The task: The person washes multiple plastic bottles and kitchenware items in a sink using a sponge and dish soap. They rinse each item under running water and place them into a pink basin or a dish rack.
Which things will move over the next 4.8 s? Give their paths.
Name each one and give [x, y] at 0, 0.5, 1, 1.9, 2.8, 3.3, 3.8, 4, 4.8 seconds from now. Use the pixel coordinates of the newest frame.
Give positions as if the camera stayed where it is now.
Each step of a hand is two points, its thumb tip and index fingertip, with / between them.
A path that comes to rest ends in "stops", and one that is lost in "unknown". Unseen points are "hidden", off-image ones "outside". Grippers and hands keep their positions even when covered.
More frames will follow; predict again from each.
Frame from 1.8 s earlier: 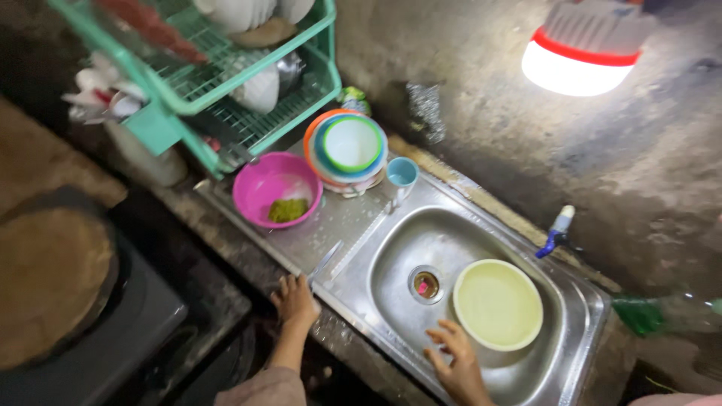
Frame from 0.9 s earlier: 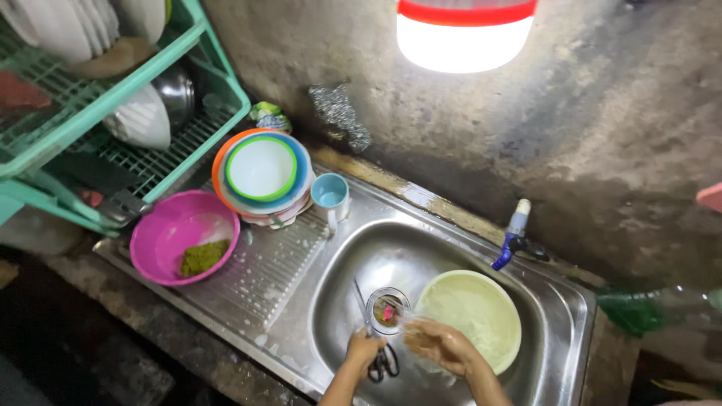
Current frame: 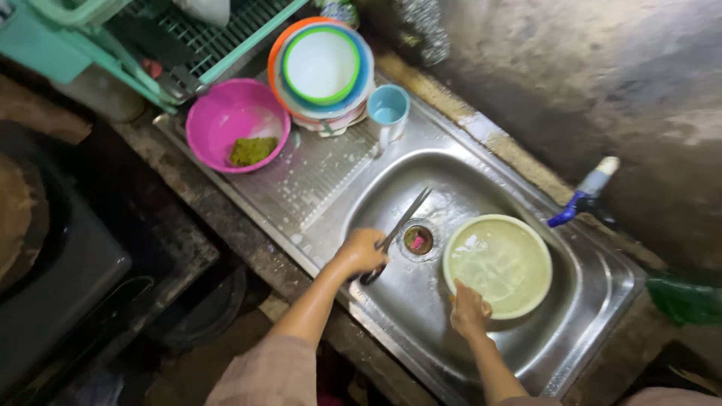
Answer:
black-handled scissors: [393, 235] [397, 258] [388, 248] [304, 236] [376, 231] [363, 245] [370, 259] [359, 244] [321, 197]
magenta plastic basin: [238, 126] [238, 126] [238, 126] [245, 147] [398, 242] stops
green scrubbing sponge: [252, 151] [252, 151] [252, 151] [264, 171] [404, 254] [390, 243] [423, 228] [426, 246] [393, 275]
left hand: [386, 261]/[380, 256] [391, 278]/[386, 274] [387, 269]/[383, 264] [302, 246]/[308, 244] [369, 257]/[374, 249] [357, 268]/[366, 262] [353, 295]/[381, 284] [335, 275]/[354, 263] [334, 215]/[331, 201]
right hand: [451, 295]/[453, 275] [445, 300]/[450, 281] [430, 301]/[443, 280] [307, 179]/[315, 170] [396, 273]/[414, 259] [382, 254]/[400, 241] [424, 228]/[429, 227] [431, 236]/[433, 237] [388, 243]/[389, 230]

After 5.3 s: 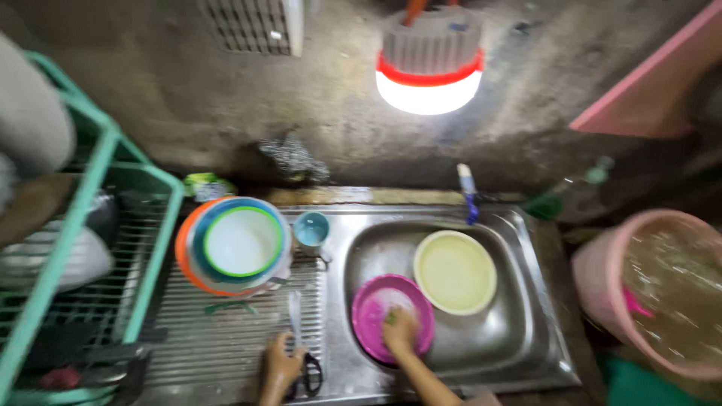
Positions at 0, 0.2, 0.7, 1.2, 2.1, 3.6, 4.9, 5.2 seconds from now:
green scrubbing sponge: [394, 319] [389, 330] [378, 339] [378, 339] [378, 339] [378, 339] [378, 339] [372, 329]
green dish soap bottle: [562, 194] [562, 194] [562, 194] [600, 193] [479, 345] [377, 322] [252, 309] [257, 309]
left hand: [305, 346]/[291, 332] [306, 350]/[292, 336] [456, 283]/[450, 268] [503, 278]/[496, 258] [466, 369]/[462, 355] [391, 350]/[376, 326] [265, 332]/[223, 333] [344, 300]/[323, 296]
right hand: [377, 321]/[386, 302] [386, 330]/[404, 310] [486, 258]/[495, 251] [555, 208]/[598, 195] [473, 301]/[465, 292] [405, 349]/[399, 317] [400, 322]/[392, 301] [376, 344]/[370, 315]

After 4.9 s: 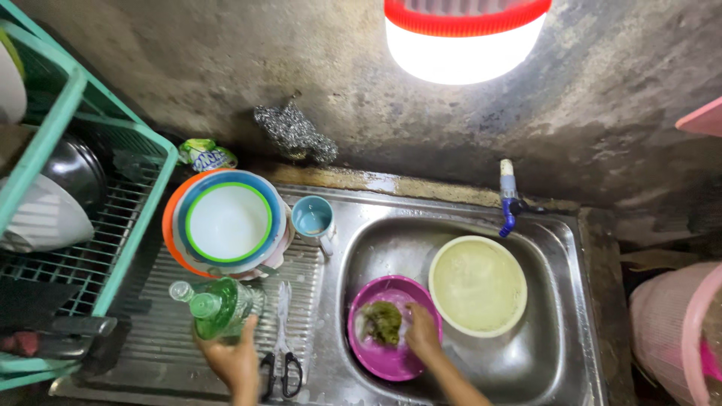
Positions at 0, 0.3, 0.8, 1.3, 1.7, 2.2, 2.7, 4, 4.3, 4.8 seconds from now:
green scrubbing sponge: [380, 323] [384, 321] [419, 336] [366, 285] [379, 276] [389, 255] [416, 269] [414, 303] [413, 297] [412, 286]
white mug with blue interior: [314, 220] [314, 220] [332, 241] [360, 271] [359, 278] [367, 279] [383, 300] [376, 302] [380, 297] [386, 300]
left hand: [252, 324]/[209, 320] [346, 296]/[324, 288] [318, 240]/[317, 241] [344, 281]/[351, 281] [355, 285]/[361, 280] [350, 286]/[361, 284] [391, 285]/[362, 275] [334, 277]/[353, 247] [341, 256]/[365, 261] [371, 268]/[376, 273]
right hand: [409, 326]/[404, 300] [379, 346]/[376, 314] [435, 308]/[421, 313] [356, 290]/[355, 277] [366, 295]/[370, 270] [385, 281]/[390, 257] [414, 259]/[406, 253] [375, 304]/[365, 272] [373, 325]/[366, 294] [385, 335]/[379, 304]

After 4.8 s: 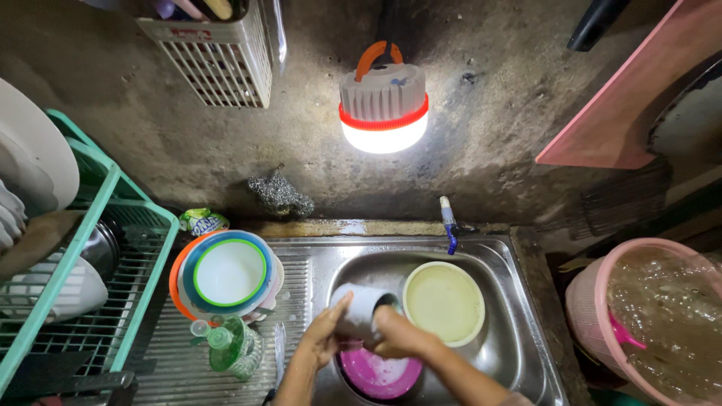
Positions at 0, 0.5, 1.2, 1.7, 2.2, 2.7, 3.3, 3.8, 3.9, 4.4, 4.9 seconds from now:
green scrubbing sponge: [381, 302] [378, 290] [365, 317] [380, 349] [358, 367] [372, 356] [338, 271] [329, 297] [336, 260] [350, 260] [385, 263]
white mug with blue interior: [361, 312] [367, 336] [339, 314] [301, 346] [284, 349] [300, 351] stops
green bowl with white interior: [230, 272] [230, 272] [230, 272] [230, 272] [230, 272] [228, 283] [337, 274] [348, 285] [353, 284] [347, 279] [346, 295]
left hand: [347, 294]/[353, 301] [357, 324]/[373, 309] [335, 308]/[349, 306] [321, 360]/[298, 375] [307, 358]/[281, 352] [248, 299]/[226, 304] [320, 286]/[322, 279] [315, 274]/[314, 261] [317, 275]/[319, 265] [325, 271]/[314, 252] [293, 273]/[330, 278]
right hand: [367, 351]/[359, 326] [359, 299]/[369, 282] [354, 321]/[357, 309] [380, 318]/[386, 323] [358, 362]/[365, 345] [363, 337]/[363, 337] [339, 285]/[328, 274] [327, 303]/[324, 282] [327, 286]/[326, 269] [337, 284]/[331, 265] [367, 276]/[350, 262]

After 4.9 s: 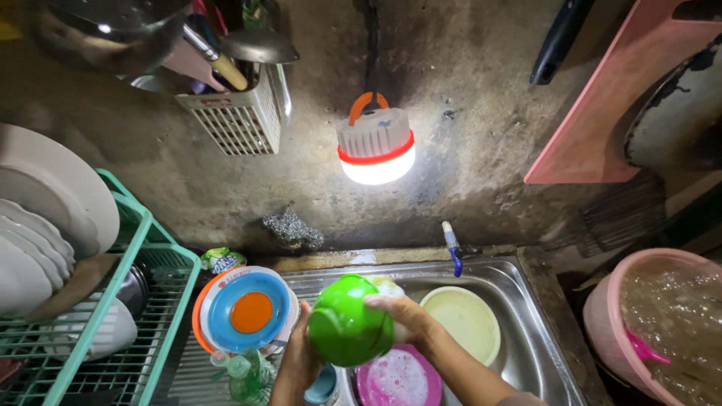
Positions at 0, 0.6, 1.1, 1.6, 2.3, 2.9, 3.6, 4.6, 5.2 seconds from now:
green scrubbing sponge: [385, 290] [313, 315] [350, 318] [337, 316] [324, 337] [339, 334] [310, 311] [331, 337] [338, 317]
green bowl with white interior: [350, 321] [330, 299] [328, 309] [343, 359] [313, 315] [306, 317] stops
small orange lid: [250, 312] [250, 312] [250, 312] [250, 312] [250, 312] [243, 315] [337, 309] [325, 317] [323, 338]
left hand: [301, 304]/[337, 308] [314, 317]/[318, 305] [291, 308]/[309, 301] [329, 327]/[331, 328] [283, 331]/[268, 323] [273, 331]/[264, 327] [316, 312]/[322, 304] [316, 324]/[337, 309] [310, 327]/[322, 315]
right hand: [368, 302]/[353, 290] [310, 337]/[314, 312] [335, 339]/[344, 316] [325, 328]/[320, 328] [323, 340]/[318, 337] [327, 315]/[324, 307] [306, 311]/[305, 296] [335, 314]/[333, 302] [337, 296]/[335, 295]

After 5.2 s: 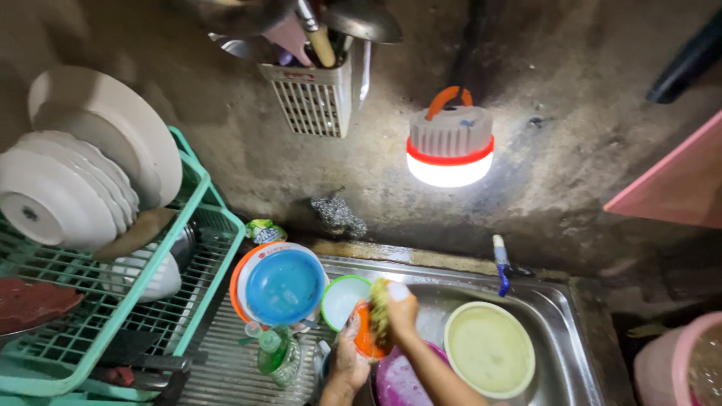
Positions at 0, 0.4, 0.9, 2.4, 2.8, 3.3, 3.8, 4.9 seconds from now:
green scrubbing sponge: [380, 309] [371, 319] [373, 320] [373, 287] [382, 296] [413, 276] [392, 288] [397, 317]
small orange lid: [369, 330] [347, 305] stops
blue plastic plate: [284, 286] [284, 286] [280, 292] [406, 319] [414, 330] [398, 332] [390, 336] [378, 303]
left hand: [351, 314]/[364, 303] [310, 332]/[292, 329] [297, 329]/[278, 334] [353, 315]/[364, 305] [358, 321]/[371, 313] [355, 329]/[358, 322] [348, 305]/[362, 299] [340, 315]/[346, 316]
right hand: [382, 288]/[379, 287] [372, 300]/[371, 299] [376, 300]/[378, 294] [370, 306]/[366, 285] [378, 311]/[374, 284] [415, 291]/[410, 271] [384, 293]/[380, 286] [383, 334]/[376, 326]

